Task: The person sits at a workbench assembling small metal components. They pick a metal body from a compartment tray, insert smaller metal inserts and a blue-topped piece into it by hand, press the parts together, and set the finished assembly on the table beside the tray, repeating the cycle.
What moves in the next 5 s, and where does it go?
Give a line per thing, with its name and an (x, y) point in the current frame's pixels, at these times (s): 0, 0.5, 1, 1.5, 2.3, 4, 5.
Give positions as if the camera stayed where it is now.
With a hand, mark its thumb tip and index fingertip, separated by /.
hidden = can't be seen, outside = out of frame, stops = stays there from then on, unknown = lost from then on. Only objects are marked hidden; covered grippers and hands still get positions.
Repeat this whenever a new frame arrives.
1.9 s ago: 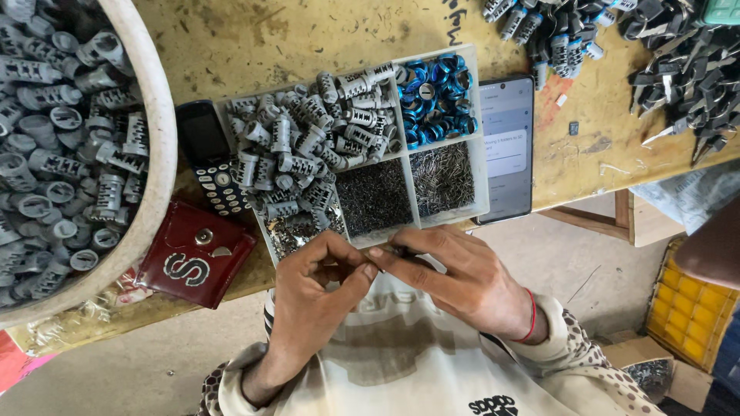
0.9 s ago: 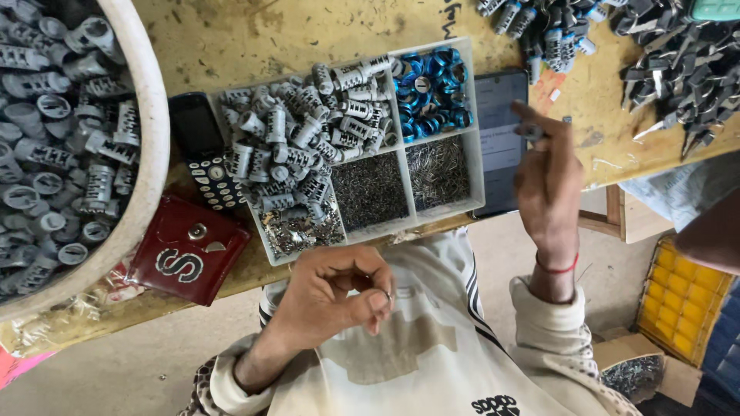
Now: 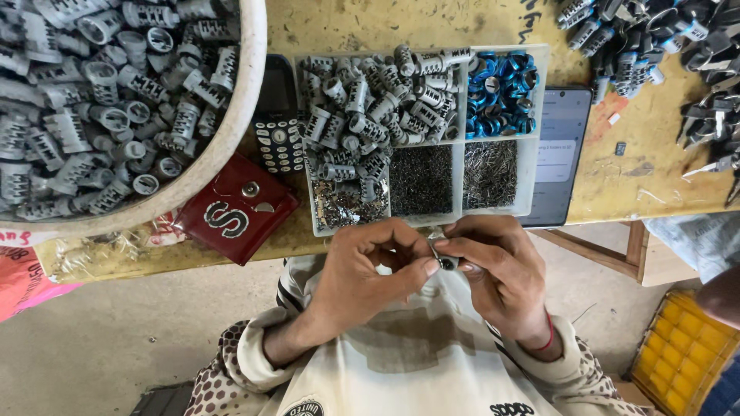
grey lock cylinder body: (444, 253) (431, 241) (427, 232) (431, 233) (441, 244) (426, 266) (433, 252)
blue metal cap: hidden hidden hidden (487, 92) (448, 245) (434, 268) (441, 256)
left hand: (428, 270)/(422, 264) (421, 263)/(420, 247) (418, 244)/(423, 238) (412, 239)/(425, 228) (420, 272)/(425, 259) (426, 276)/(428, 253) (424, 265)/(433, 239)
right hand: (460, 252)/(449, 241) (451, 256)/(442, 239) (515, 134)/(518, 119) (472, 96)/(485, 83) (453, 260)/(444, 233) (623, 199)/(607, 174) outside

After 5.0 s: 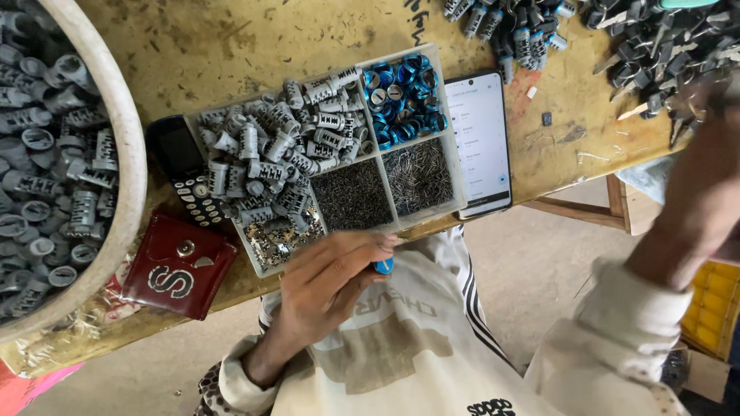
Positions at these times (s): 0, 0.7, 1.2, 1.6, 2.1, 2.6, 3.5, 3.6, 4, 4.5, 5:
grey lock cylinder body: (375, 263) (385, 277) (413, 295) (491, 215) (591, 113) stops
blue metal cap: (385, 266) (390, 276) (418, 296) (494, 221) (591, 125) stops
black-headed key: hidden (402, 272) (427, 298) (503, 223) (591, 135) stops
left hand: (385, 273)/(382, 248) (383, 287)/(383, 257) (410, 308)/(409, 279) (359, 256)/(346, 212) (348, 248)/(344, 221) (352, 258)/(353, 236) (349, 263)/(349, 249) (349, 260)/(348, 247) (356, 263)/(355, 247) (358, 263)/(356, 248) (362, 275)/(361, 252)
right hand: (683, 107)/(668, 98) (430, 284)/(414, 255) (443, 309)/(422, 248) (596, 161)/(630, 120) (499, 172)/(482, 136) (529, 196)/(493, 171) (486, 173)/(466, 123) (483, 158)/(462, 110) (520, 196)/(492, 182) (481, 149)/(461, 110) (611, 181)/(571, 155)

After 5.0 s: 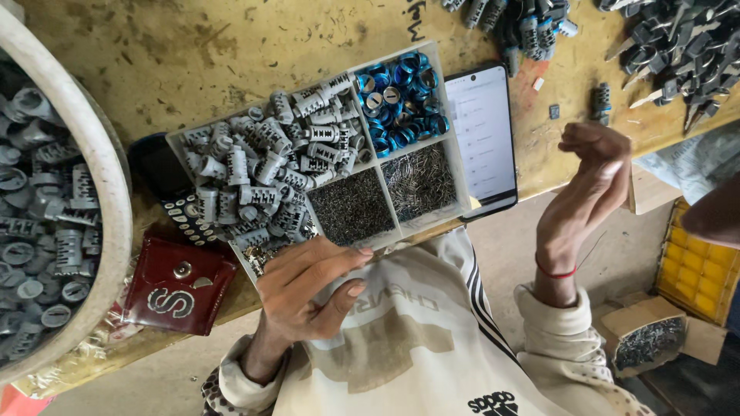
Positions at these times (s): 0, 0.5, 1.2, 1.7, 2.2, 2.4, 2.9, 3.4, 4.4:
small metal shutter insert: hidden hidden hidden hidden (327, 262) (305, 252) (385, 218) (380, 228) (361, 228)
left hand: (362, 274)/(359, 251) (317, 291)/(315, 271) (281, 264)/(276, 256) (292, 261)/(286, 251) (327, 270)/(313, 267) (304, 264)/(295, 253) (371, 231)/(367, 212) (368, 236)/(367, 219) (360, 231)/(357, 219)
right hand: (621, 167)/(577, 137) (596, 175)/(563, 142) (480, 206)/(475, 195) (380, 221)/(370, 202) (369, 207)/(373, 198) (383, 197)/(379, 188) (400, 207)/(384, 206) (394, 221)/(380, 228) (426, 188)/(428, 178)

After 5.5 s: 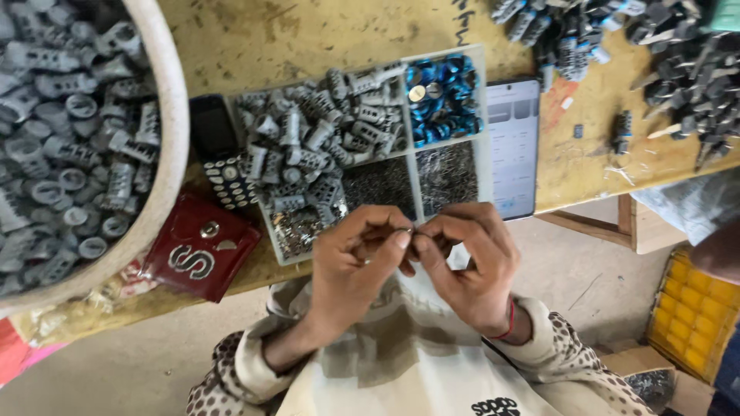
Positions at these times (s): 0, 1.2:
small metal shutter insert: (410, 232) (391, 289)
left hand: (404, 240)/(409, 228) (385, 291)/(390, 284)
right hand: (420, 238)/(432, 226) (544, 210)/(547, 199)

